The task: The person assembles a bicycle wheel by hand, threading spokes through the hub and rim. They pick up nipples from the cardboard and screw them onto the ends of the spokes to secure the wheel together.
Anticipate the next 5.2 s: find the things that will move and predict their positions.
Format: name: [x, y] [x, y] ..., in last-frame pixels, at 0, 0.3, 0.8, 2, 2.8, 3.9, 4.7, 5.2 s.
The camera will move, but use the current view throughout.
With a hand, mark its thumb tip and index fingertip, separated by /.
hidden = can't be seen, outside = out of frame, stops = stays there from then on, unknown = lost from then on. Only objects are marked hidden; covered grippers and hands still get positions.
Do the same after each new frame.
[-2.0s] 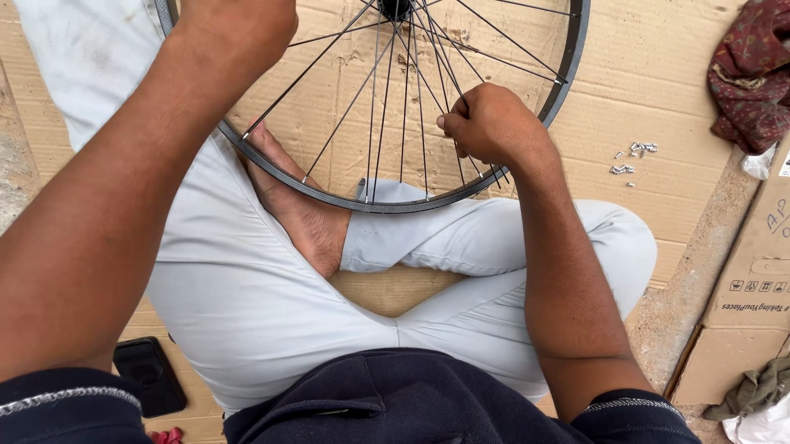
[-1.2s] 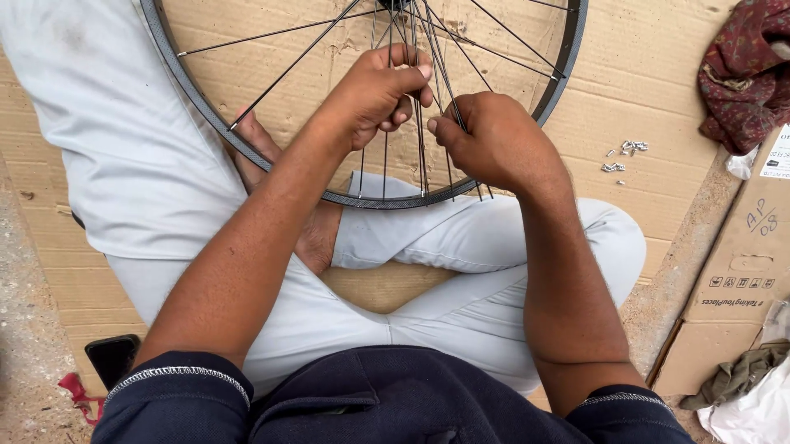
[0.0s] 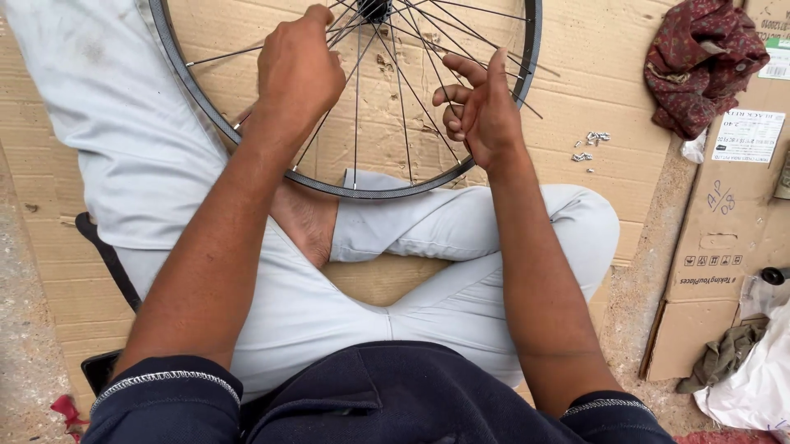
black spoked bicycle wheel: [360, 59] [369, 65] [362, 78] [350, 93] [350, 88] [344, 99] [343, 76] [348, 44]
left hand: [333, 50]/[330, 11] [420, 80]/[405, 80] [433, 117]/[445, 95] [449, 112]/[452, 112] [430, 77]/[438, 80] [428, 85]/[432, 87] [428, 85]/[426, 93] [343, 29]/[341, 17]
right hand: [499, 55]/[442, 64] [404, 155]/[392, 168] [483, 136]/[497, 124] [498, 117]/[512, 105] [498, 119]/[511, 108] [531, 103]/[505, 107] [492, 128]/[488, 129] [404, 18]/outside

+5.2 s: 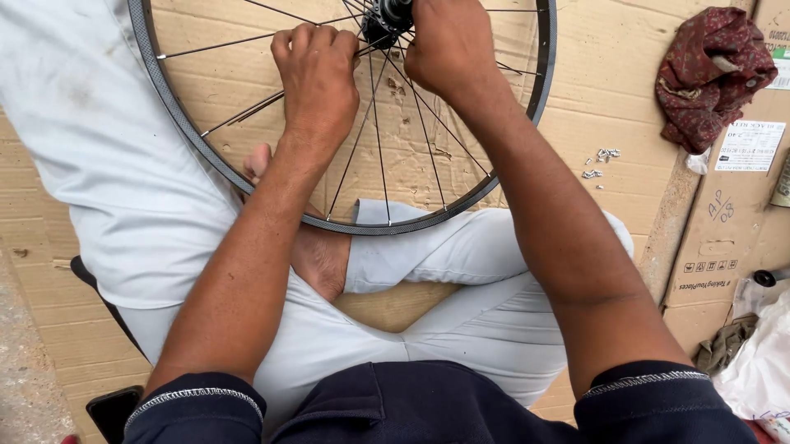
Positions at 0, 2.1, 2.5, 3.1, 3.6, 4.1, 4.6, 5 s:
black spoked bicycle wheel: [358, 72] [374, 73] [360, 76] [440, 62] [397, 72] [363, 101] [367, 115] [388, 114]
right hand: [418, 40]/outside [417, 121]/[418, 117] [420, 141]/[426, 139] unknown

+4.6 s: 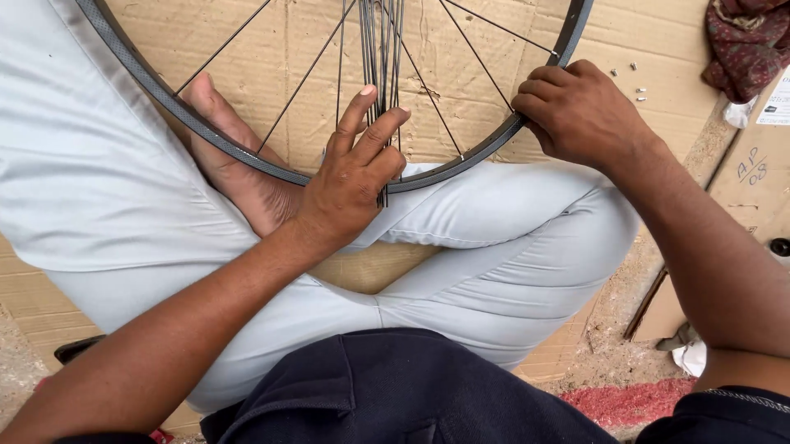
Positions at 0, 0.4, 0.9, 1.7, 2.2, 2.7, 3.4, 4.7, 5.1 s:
black spoked bicycle wheel: [346, 55] [371, 56] [386, 67] [369, 74] [377, 56] [381, 75] [358, 62] [368, 15] [368, 23]
left hand: [382, 166]/[384, 173] [394, 163]/[399, 163] [314, 180]/[355, 141] [299, 182]/[312, 168] [305, 181]/[312, 168] [238, 153]/[264, 139] [228, 156]/[253, 142] outside outside/[348, 17]
right hand: [520, 122]/[515, 103] [409, 203]/[409, 188] [450, 190]/[432, 176] [373, 210]/[371, 192] [387, 191]/[366, 177] [394, 194]/[373, 181] [488, 171]/[487, 158] outside/[425, 38] [414, 32]/[419, 69]

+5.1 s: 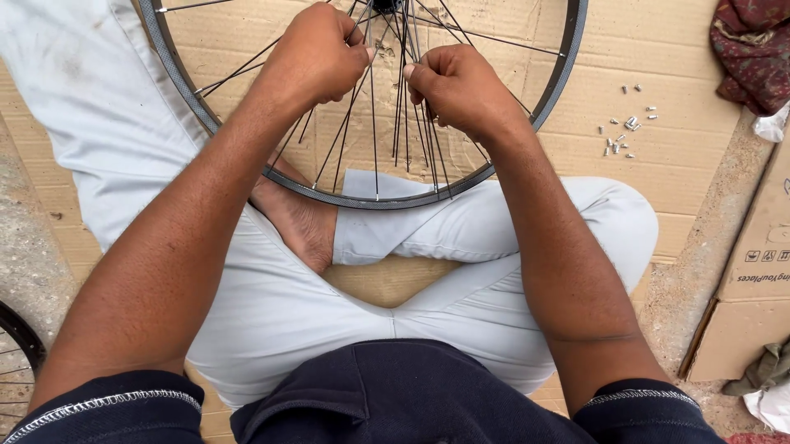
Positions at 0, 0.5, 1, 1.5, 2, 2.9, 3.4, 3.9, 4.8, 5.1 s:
black spoked bicycle wheel: [370, 62] [371, 63] [368, 63] [371, 68] [371, 67] [378, 62] [378, 74] [377, 78] [377, 82] [377, 85]
left hand: [362, 44]/[355, 59] [345, 51]/[335, 52] [340, 32]/[310, 19] [346, 25]/[332, 12] [371, 35]/[367, 52] [372, 69]/[364, 68] [297, 105]/[292, 99] [335, 50]/[331, 34] [371, 44]/[378, 45] [371, 42]/[378, 46]
right hand: [409, 65]/[417, 95] [403, 88]/[412, 96] [409, 49]/[421, 33] [402, 44]/[406, 43] [388, 44]/[390, 57] [388, 34]/[382, 43] [390, 35]/[400, 32] [415, 80]/[411, 81] [403, 72]/[412, 85] [392, 69]/[395, 79]

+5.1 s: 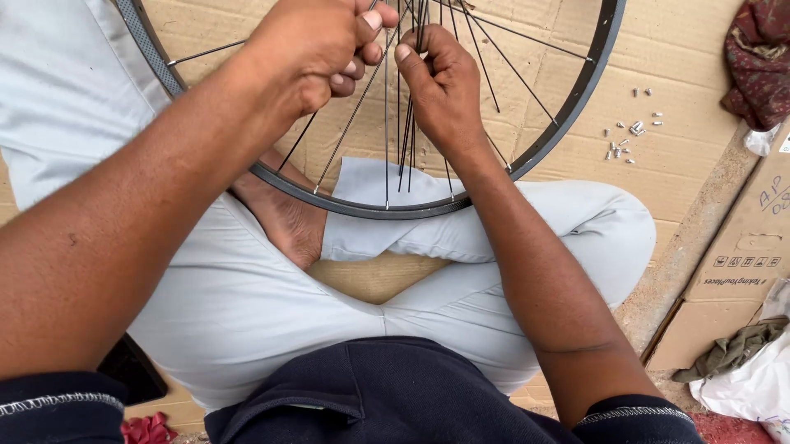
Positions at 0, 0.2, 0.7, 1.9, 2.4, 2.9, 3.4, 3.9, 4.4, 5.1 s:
black spoked bicycle wheel: [385, 68] [380, 66] [401, 85] [383, 17] [376, 18] [381, 43] [358, 57] [365, 65] [385, 65] [340, 48]
left hand: [383, 14]/[391, 21] [390, 22]/[399, 31] [394, 73]/[397, 46] [440, 69]/[438, 73] [443, 48]/[436, 60] [388, 49]/outside [478, 107]/[475, 117] [479, 118]/[478, 125] [507, 149]/[504, 145] [496, 98]/[488, 84]
right hand: [404, 50]/[407, 62] [404, 49]/[407, 63] [429, 66]/[428, 78] [454, 69]/[455, 90] [475, 55]/outside [469, 129]/[440, 138] [411, 212]/[398, 210] [425, 214]/[417, 211] [642, 90]/[641, 79] [518, 159]/[523, 148]

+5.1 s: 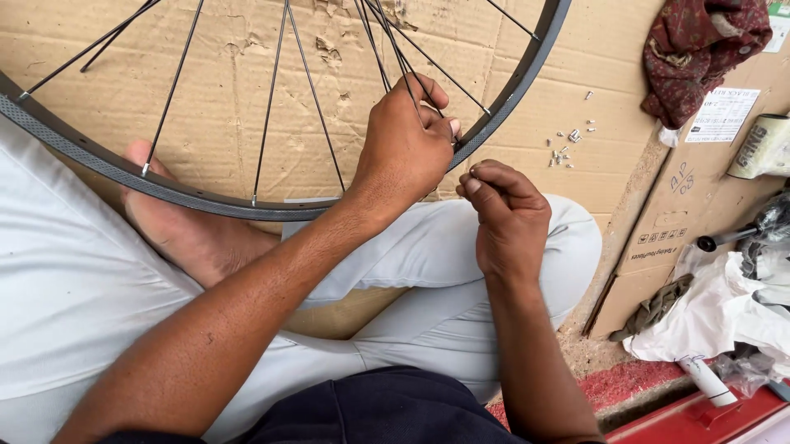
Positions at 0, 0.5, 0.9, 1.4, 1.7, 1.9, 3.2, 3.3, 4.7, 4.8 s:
black spoked bicycle wheel: [272, 72] [258, 56] [261, 53] [263, 48] [275, 31] [260, 30] [255, 44] [264, 46] [269, 33] [271, 33]
small silver spoke nipple: [470, 170] [461, 157] [459, 144] hidden hidden hidden hidden hidden hidden hidden
small silver spoke nipple: hidden hidden hidden [599, 107] [585, 97] [572, 104] [444, 180] [436, 180] hidden hidden
left hand: [452, 121]/[443, 106] [453, 119]/[441, 101] [453, 119]/[443, 102] [446, 124]/[431, 98] [444, 122]/[427, 93] [436, 117]/[421, 95] [438, 115]/[427, 116] [440, 122]/[429, 118] [441, 141]/[420, 135] [445, 137]/[429, 126]
right hand: [478, 180]/[482, 169] [467, 157]/[479, 156] [463, 150]/[479, 146] [490, 152]/[502, 135] [585, 98]/[589, 82] [584, 94]/[582, 86] [441, 181]/[447, 169] [441, 171]/[454, 161] [436, 168]/[438, 155] [433, 167]/[435, 154]

